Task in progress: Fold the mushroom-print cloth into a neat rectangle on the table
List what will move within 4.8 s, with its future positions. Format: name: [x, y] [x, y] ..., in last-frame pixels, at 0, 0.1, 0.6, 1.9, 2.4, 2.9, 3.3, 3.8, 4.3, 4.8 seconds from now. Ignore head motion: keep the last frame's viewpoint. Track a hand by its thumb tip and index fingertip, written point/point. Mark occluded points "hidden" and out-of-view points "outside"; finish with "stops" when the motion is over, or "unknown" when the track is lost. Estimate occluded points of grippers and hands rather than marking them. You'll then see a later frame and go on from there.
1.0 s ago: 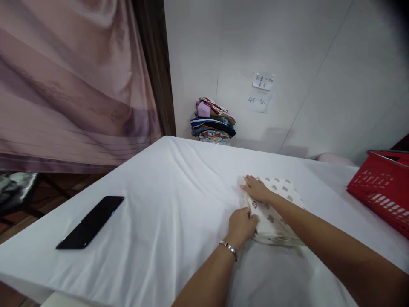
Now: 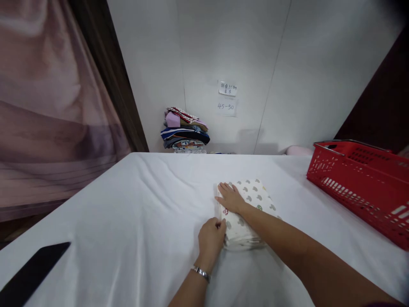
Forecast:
mushroom-print cloth: [247, 212] [247, 211] [249, 211] [259, 219] [263, 217] [262, 215] [262, 216] [261, 217] [259, 216] [261, 219]
left hand: [222, 220]/[222, 229] [222, 220]/[221, 220] [222, 223]/[229, 213] [265, 258]/[264, 243] [222, 217]/[224, 205] [222, 219]/[223, 205] [223, 214]/[224, 205] [218, 214]/[221, 214] [214, 216]/[220, 212] [216, 219]/[226, 207]
right hand: [216, 197]/[218, 186] [216, 197]/[217, 186] [241, 192]/[242, 182] [275, 202]/[269, 189] [260, 246]/[253, 224] [268, 260]/[255, 232] [267, 258]/[255, 233] [268, 257]/[254, 234] [268, 257]/[253, 234] [252, 228]/[244, 210]

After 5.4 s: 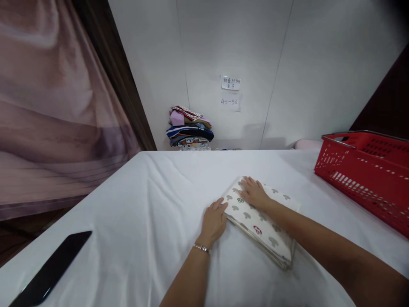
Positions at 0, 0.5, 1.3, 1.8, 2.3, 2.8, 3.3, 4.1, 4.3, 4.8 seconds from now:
mushroom-print cloth: [261, 214] [258, 212] [258, 210] [258, 210] [259, 210] [258, 210] [259, 209] [255, 207] stops
left hand: [222, 215]/[228, 203] [227, 208]/[228, 203] [228, 208]/[228, 202] [228, 208]/[228, 202] [228, 208]/[229, 202] [228, 208]/[229, 202] [227, 208]/[228, 202] [292, 231]/[285, 227] [288, 227]/[285, 228] [296, 240]/[292, 240]
right hand: [240, 192]/[241, 182] [242, 192]/[243, 182] [302, 208]/[302, 209] [290, 214]/[298, 221] [293, 216]/[302, 223] [293, 201]/[302, 208] [301, 209]/[307, 214] [299, 204]/[305, 210] [298, 205]/[304, 211] [302, 209]/[300, 210]

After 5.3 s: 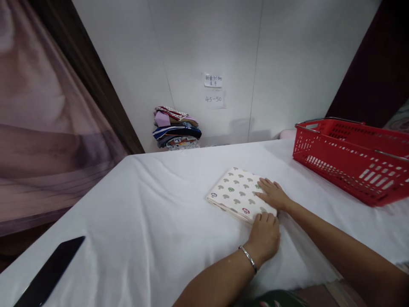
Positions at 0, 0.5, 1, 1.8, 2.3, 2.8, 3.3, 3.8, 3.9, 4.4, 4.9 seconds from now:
mushroom-print cloth: [243, 195] [245, 198] [247, 200] [245, 200] [231, 200] stops
left hand: [282, 232]/[277, 223] [263, 216]/[256, 201] [264, 218]/[256, 202] [220, 189]/[214, 189] [209, 202]/[200, 195] [217, 200]/[211, 190] [223, 200]/[218, 190] [224, 184]/[217, 176] unknown
right hand: [256, 194]/[256, 183] [251, 189]/[252, 179] [234, 184]/[233, 175] [229, 183]/[226, 174] [214, 191]/[212, 180] [236, 195]/[238, 184] [232, 185]/[238, 175] [234, 186]/[239, 177] [233, 186]/[238, 177] [234, 186]/[240, 176] [240, 194]/[245, 184]

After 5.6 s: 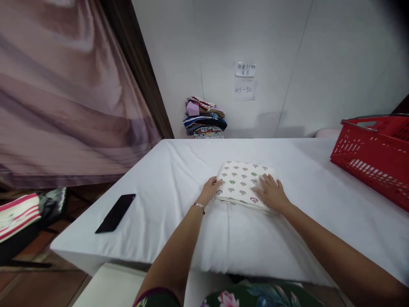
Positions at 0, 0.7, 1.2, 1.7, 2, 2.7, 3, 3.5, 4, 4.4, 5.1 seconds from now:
left hand: [220, 180]/[217, 177] [217, 198]/[219, 188] [217, 196]/[219, 191] [217, 197]/[218, 189] [216, 198]/[217, 192] [215, 202]/[220, 192] [218, 197]/[221, 192] [216, 193]/[221, 190] [213, 196]/[219, 195] [214, 197]/[220, 193] [213, 198]/[217, 197]
right hand: [255, 189]/[258, 180] [259, 211]/[253, 198] [259, 211]/[254, 199] [255, 209]/[249, 198] [237, 200]/[234, 199] [236, 199]/[232, 198] [235, 198]/[232, 198] [236, 197]/[231, 195] [237, 200]/[231, 201] [234, 200]/[231, 200] [235, 201]/[231, 204]

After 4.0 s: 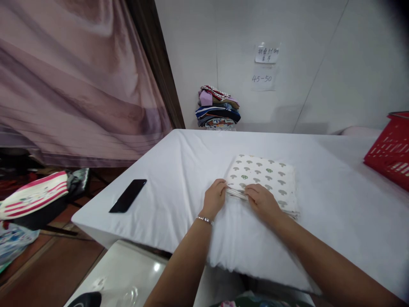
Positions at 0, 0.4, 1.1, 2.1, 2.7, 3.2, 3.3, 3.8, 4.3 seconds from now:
left hand: [223, 189]/[230, 188] [225, 190]/[230, 186] [223, 191]/[227, 190] [225, 193]/[228, 185] [224, 191]/[230, 185] [249, 181]/[245, 171] stops
right hand: [250, 195]/[243, 196] [246, 195]/[242, 195] [246, 196]/[242, 199] [245, 198]/[238, 192] [281, 212]/[269, 198] [266, 185]/[268, 171] [269, 182]/[272, 171] [297, 172]/[293, 172] [290, 169]/[292, 173]

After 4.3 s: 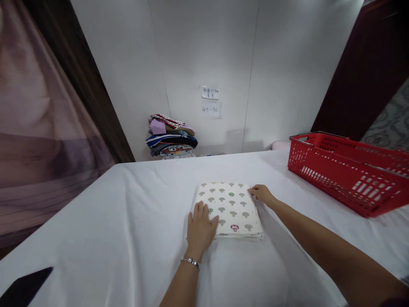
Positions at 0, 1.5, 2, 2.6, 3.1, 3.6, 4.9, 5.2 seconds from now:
mushroom-print cloth: [226, 209] [227, 209] [227, 209] [228, 209] [225, 211] [227, 212] [228, 220] [227, 220]
left hand: [214, 217]/[208, 205] [215, 217]/[208, 206] [215, 218]/[209, 206] [215, 218]/[209, 207] [225, 224]/[222, 212] [225, 226]/[223, 214] [213, 202]/[206, 193] [209, 195]/[207, 194]
right hand: [248, 190]/[251, 193] [248, 184]/[252, 189] [248, 190]/[253, 195] [253, 202]/[257, 208] [242, 204]/[239, 192] [231, 205]/[234, 193] [228, 201]/[231, 190] [228, 202]/[231, 190]

